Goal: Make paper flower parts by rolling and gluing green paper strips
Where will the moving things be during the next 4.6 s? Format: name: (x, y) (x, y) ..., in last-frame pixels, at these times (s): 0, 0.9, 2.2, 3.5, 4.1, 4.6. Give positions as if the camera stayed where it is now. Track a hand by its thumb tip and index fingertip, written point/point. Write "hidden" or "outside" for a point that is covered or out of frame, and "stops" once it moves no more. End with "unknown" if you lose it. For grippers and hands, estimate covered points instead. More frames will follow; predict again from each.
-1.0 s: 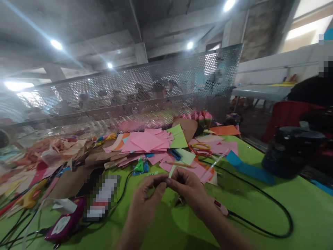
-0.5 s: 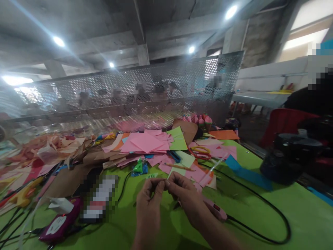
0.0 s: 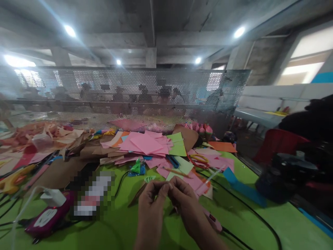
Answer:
left hand: (168, 184)/(168, 187) (164, 181)/(167, 182) (159, 185)/(163, 188) (152, 177)/(154, 179) (148, 175)/(151, 178) (147, 174)/(149, 179)
right hand: (167, 183)/(173, 194) (170, 180)/(167, 192) (169, 181)/(172, 195) (162, 187)/(155, 178) (158, 190)/(151, 178) (158, 191)/(150, 178)

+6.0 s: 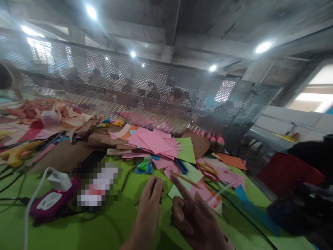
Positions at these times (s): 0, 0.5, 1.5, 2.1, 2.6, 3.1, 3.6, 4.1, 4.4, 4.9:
brown paper cone with green swirl top: hidden hidden (153, 188) (170, 181) (176, 193) (171, 190) (168, 193) (169, 194) (171, 195) (176, 190)
small light green paper petal: hidden hidden hidden (182, 194) (187, 206) (183, 195) (184, 196) (183, 196) (180, 194) hidden
left hand: (165, 176)/(162, 192) (163, 176)/(160, 193) (150, 194)/(147, 188) (168, 192)/(162, 183) (170, 206)/(169, 189) (171, 205)/(166, 191) (169, 205)/(162, 188) (167, 204)/(161, 188) (169, 208)/(166, 193) (168, 203)/(171, 195)
right hand: (192, 191)/(171, 177) (196, 190)/(175, 180) (210, 187)/(205, 201) (180, 195)/(179, 187) (169, 204)/(173, 190) (180, 197)/(180, 187) (185, 194)/(184, 198) (187, 198)/(187, 201) (184, 197)/(183, 200) (188, 193)/(183, 191)

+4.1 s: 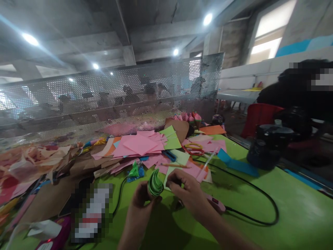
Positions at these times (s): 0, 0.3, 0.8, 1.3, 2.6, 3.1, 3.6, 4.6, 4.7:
brown paper cone with green swirl top: (155, 187) (155, 187) (155, 182) (156, 196) (160, 198) (152, 181) (147, 178) (143, 172) (142, 172)
left hand: (159, 196)/(151, 185) (161, 199)/(154, 188) (154, 196)/(158, 187) (160, 198)/(157, 191) (153, 204)/(158, 192) (151, 180)/(158, 182) (144, 184)/(154, 182) (144, 182)/(149, 179) (145, 183)/(149, 178)
right hand: (171, 183)/(170, 186) (168, 184)/(167, 187) (166, 179)/(164, 179) (172, 192)/(161, 184) (165, 184)/(165, 187) (168, 173)/(164, 169) (167, 175)/(164, 174) (165, 177)/(162, 177) (165, 179)/(161, 178)

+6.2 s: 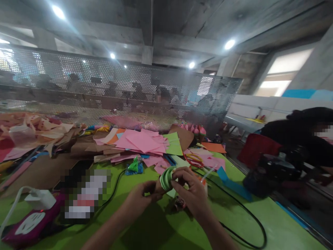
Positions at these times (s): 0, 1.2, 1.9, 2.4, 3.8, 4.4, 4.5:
brown paper cone with green swirl top: (164, 183) (153, 175) (155, 178) stops
left hand: (162, 198)/(165, 191) (152, 188)/(156, 182) (154, 194)/(156, 185) (153, 191)/(156, 185) stops
right hand: (173, 181)/(172, 182) (160, 171)/(157, 172) (161, 175)/(160, 176) (165, 180)/(163, 179) (163, 179)/(161, 180) (161, 177)/(157, 178) (159, 177)/(156, 179)

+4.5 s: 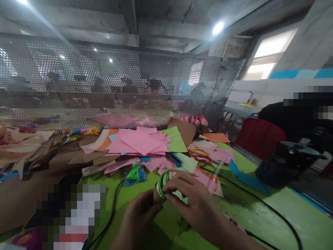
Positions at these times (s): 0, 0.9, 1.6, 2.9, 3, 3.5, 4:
brown paper cone with green swirl top: (162, 189) (163, 189) (159, 186) (156, 183) (153, 183) (142, 175) (139, 176)
left hand: (160, 207)/(161, 194) (161, 205)/(161, 194) (162, 204)/(162, 192) (159, 201)/(160, 189) (158, 198)/(158, 190) (151, 192)/(151, 183) (153, 198)/(152, 188)
right hand: (169, 191)/(165, 195) (173, 192)/(169, 198) (172, 188)/(170, 191) (173, 190)/(165, 188) (178, 184)/(171, 180) (182, 185)/(175, 182) (156, 208)/(157, 211)

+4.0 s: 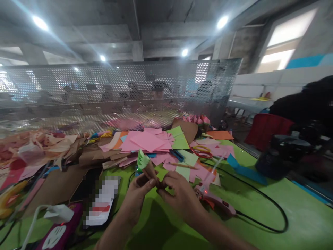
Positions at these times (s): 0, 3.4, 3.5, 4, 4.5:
brown paper cone with green swirl top: (147, 167) (157, 177) stops
stack of pink, orange and brown paper sheets: (143, 142) (141, 139) (139, 136) (131, 133) (131, 129)
left hand: (156, 180)/(156, 174) (124, 151)/(123, 146) (123, 147)/(122, 143) (123, 140)/(121, 137) (122, 140)/(121, 136)
right hand: (160, 190)/(160, 191) (171, 154)/(167, 144) (164, 151)/(159, 143) (151, 145)/(147, 142) (148, 130)/(149, 132)

